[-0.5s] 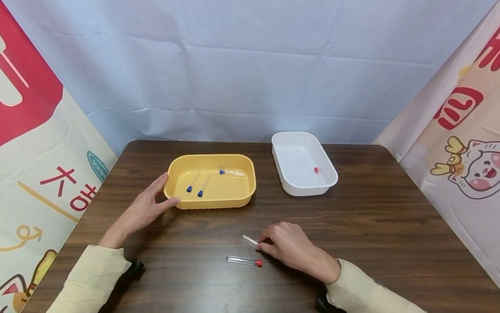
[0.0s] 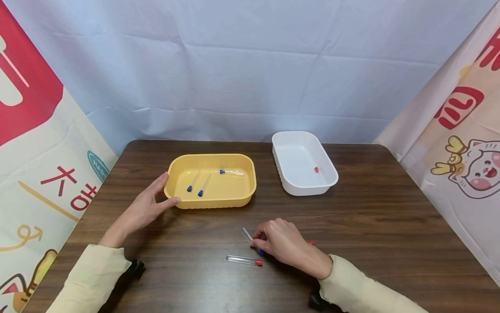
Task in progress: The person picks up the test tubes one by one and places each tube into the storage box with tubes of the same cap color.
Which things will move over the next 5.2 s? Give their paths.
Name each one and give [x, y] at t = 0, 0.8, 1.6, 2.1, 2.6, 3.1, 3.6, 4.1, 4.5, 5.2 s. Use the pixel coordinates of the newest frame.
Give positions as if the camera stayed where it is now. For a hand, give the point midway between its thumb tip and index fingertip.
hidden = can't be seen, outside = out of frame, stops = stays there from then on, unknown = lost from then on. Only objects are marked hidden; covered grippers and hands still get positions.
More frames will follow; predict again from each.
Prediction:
right hand: [258, 242] [255, 237] [256, 232] [254, 231] [252, 234] stops

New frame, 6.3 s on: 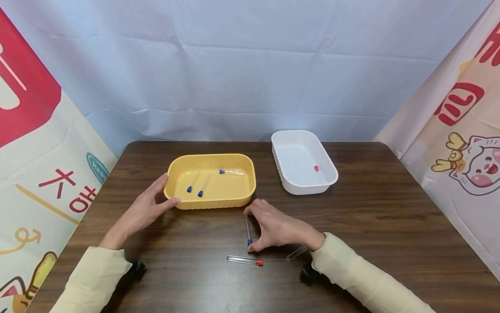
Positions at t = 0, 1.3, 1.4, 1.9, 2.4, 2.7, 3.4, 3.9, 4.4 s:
blue-capped test tube: [248, 230] [236, 183] [233, 181] [225, 176] [217, 177] [215, 178] [215, 184] stops
right hand: [253, 232] [242, 187] [239, 184] [234, 180] [226, 181] [223, 183] [219, 179] [226, 166] [245, 161]

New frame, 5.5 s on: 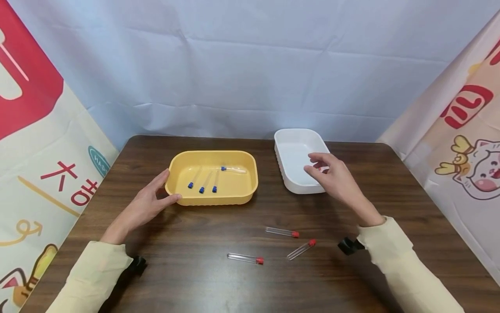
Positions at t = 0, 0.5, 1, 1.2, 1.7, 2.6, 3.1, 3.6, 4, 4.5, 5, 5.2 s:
white storage box: [305, 161] [305, 161] [305, 161] [307, 160] [307, 160] [309, 172] [312, 177] [315, 180] stops
right hand: [312, 162] [335, 168] [344, 171] [343, 171] [342, 172] [350, 173] [354, 172] [356, 170] [355, 169] [351, 166] [351, 163] [356, 165]

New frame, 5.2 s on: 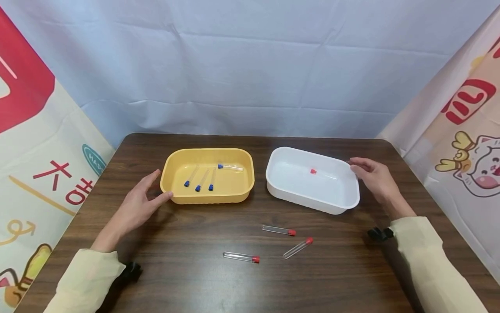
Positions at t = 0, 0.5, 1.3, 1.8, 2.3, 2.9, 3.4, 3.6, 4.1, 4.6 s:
white storage box: [312, 179] [312, 179] [312, 179] [312, 179] [312, 178] [309, 175] [306, 172] stops
left hand: [172, 181] [170, 179] [198, 195] [230, 224] [245, 246] [249, 248] [250, 250] [249, 250] [247, 255] [252, 256]
right hand: [355, 162] [358, 181] [355, 194] [356, 191] [356, 190] [354, 184] [351, 178] stops

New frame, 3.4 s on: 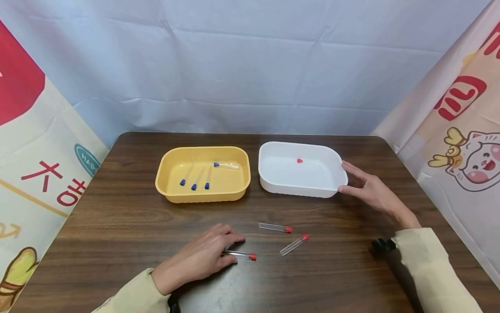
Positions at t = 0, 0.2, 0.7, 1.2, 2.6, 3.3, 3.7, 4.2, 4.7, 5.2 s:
red-capped test tube: [239, 255] [239, 255] [241, 251] [244, 250] [244, 249] [245, 250] [244, 250] [244, 249] [244, 249] [254, 232]
left hand: [247, 248] [246, 249] [244, 253] [250, 254] [255, 245] [254, 251] [254, 252] [254, 252] [253, 253] [263, 234]

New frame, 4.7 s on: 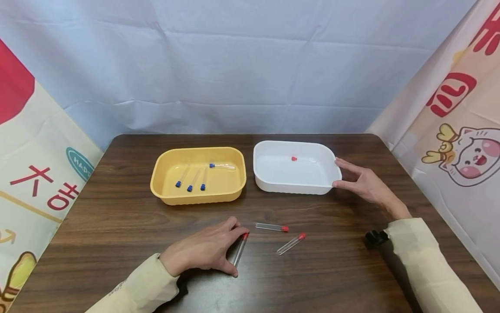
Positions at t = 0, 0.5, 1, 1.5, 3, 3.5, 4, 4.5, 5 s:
red-capped test tube: [241, 250] [251, 232] [270, 196] [282, 165] [290, 163] [288, 174] stops
left hand: [250, 252] [259, 234] [279, 200] [290, 169] [297, 165] [298, 164] [295, 156] [292, 161] [288, 179]

